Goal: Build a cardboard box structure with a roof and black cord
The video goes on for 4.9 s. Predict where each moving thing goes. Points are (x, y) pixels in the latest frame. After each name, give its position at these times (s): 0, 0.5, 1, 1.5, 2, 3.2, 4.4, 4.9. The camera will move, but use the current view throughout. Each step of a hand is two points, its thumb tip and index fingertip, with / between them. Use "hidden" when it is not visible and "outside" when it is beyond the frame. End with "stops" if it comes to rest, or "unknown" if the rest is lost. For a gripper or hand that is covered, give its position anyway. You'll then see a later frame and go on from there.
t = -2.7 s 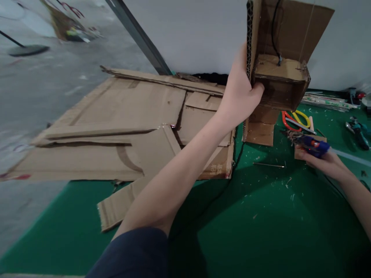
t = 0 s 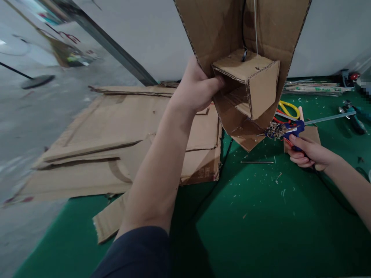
blue hot glue gun: (292, 130) (292, 131) (292, 132) (291, 132) (291, 132) (293, 138) (289, 143) (289, 142)
left hand: (235, 80)/(236, 55) (236, 83)/(233, 53) (234, 83)/(233, 54) (235, 82)/(235, 55) (232, 80)/(235, 47) (235, 80)/(236, 54) (235, 81)/(238, 54) (235, 81)/(240, 51)
right hand: (287, 136)/(292, 150) (287, 137)/(293, 150) (287, 138)/(294, 151) (285, 139)/(295, 152) (284, 140)/(292, 152) (281, 148)/(289, 152) (279, 153)/(287, 156) (279, 153)/(287, 154)

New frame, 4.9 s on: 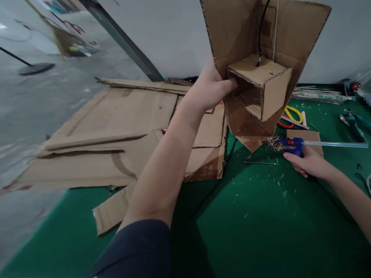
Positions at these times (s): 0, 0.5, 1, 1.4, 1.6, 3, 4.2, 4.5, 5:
cardboard box structure with black cord: (260, 73) (259, 73) (261, 74) (261, 78) (261, 82) stops
blue hot glue gun: (292, 145) (290, 145) (286, 152) (286, 159) (289, 167) (308, 130) stops
left hand: (246, 84)/(253, 57) (247, 85)/(252, 56) (248, 74)/(243, 46) (245, 84)/(250, 64) (245, 86)/(251, 67) (238, 89)/(235, 41) (239, 93)/(238, 49) (238, 94)/(237, 49) (238, 94)/(235, 44)
right hand: (281, 155)/(289, 157) (282, 155)/(288, 157) (282, 159)/(285, 154) (287, 164)/(285, 156) (294, 166)/(288, 157) (315, 116)/(312, 107) (284, 43)/(284, 56) (283, 33)/(284, 53) (277, 45)/(283, 64)

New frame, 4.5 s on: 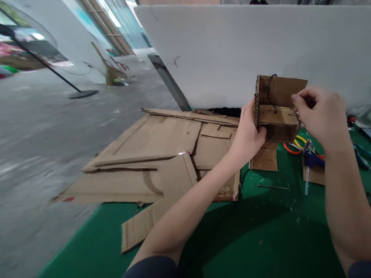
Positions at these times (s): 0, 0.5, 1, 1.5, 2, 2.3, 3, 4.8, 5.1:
left hand: (259, 128)/(261, 101) (258, 128)/(259, 99) (257, 127)/(260, 102) (256, 124)/(258, 98) (256, 126)/(260, 100) (255, 125)/(259, 100) (260, 126)/(254, 96) (260, 130)/(250, 98) (261, 135)/(250, 106)
right hand: (292, 97)/(293, 105) (289, 102)/(293, 111) (318, 105)/(313, 111) (284, 143)/(283, 137) (281, 139)/(281, 137) (280, 150)/(291, 143) (284, 135)/(289, 120) (275, 138)/(296, 103) (276, 138)/(296, 106)

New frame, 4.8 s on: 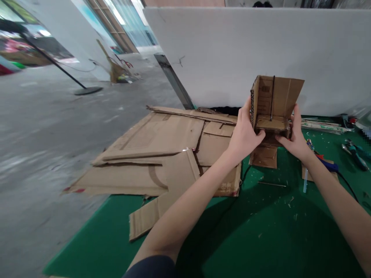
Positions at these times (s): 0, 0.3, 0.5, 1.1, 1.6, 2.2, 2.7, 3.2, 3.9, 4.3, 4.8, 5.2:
left hand: (261, 129)/(252, 98) (262, 134)/(252, 106) (262, 136)/(247, 106) (261, 138)/(252, 112) (267, 138)/(280, 121) (287, 108)/(299, 106) (279, 113)/(289, 113) (282, 114)/(300, 101) (286, 109)/(291, 107) (286, 108)/(292, 107) (288, 104)/(292, 109) (290, 104)/(293, 108)
right hand: (276, 137)/(297, 104) (277, 137)/(297, 107) (278, 136)/(297, 108) (276, 138)/(295, 111) (290, 130)/(296, 108) (292, 118)/(285, 119) (284, 121)/(281, 123) (286, 120)/(283, 123) stops

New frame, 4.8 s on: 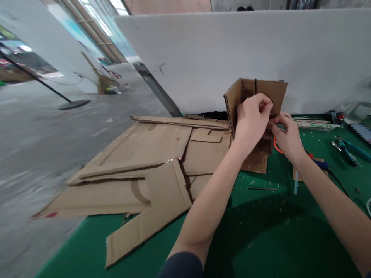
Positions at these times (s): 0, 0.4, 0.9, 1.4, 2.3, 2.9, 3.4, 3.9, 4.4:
left hand: (269, 106)/(273, 111) (272, 105)/(274, 110) (271, 106)/(275, 107) (274, 106)/(278, 108) (276, 106)/(281, 110) (281, 109)/(286, 114) (275, 105)/(278, 109) (278, 109)/(283, 107) (271, 107)/(276, 109)

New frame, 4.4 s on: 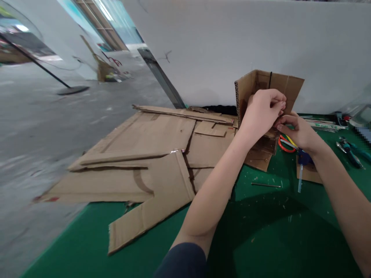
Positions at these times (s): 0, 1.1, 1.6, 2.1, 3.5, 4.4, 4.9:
left hand: (281, 103)/(287, 105) (286, 103)/(291, 101) (291, 102)/(292, 98) (286, 104)/(293, 103) (284, 104)/(290, 104) (289, 109)/(290, 105) (285, 107)/(289, 107)
right hand: (276, 126)/(275, 129) (278, 127)/(275, 127) (284, 127)/(278, 122) (277, 125)/(278, 128) (279, 125)/(276, 127) unknown

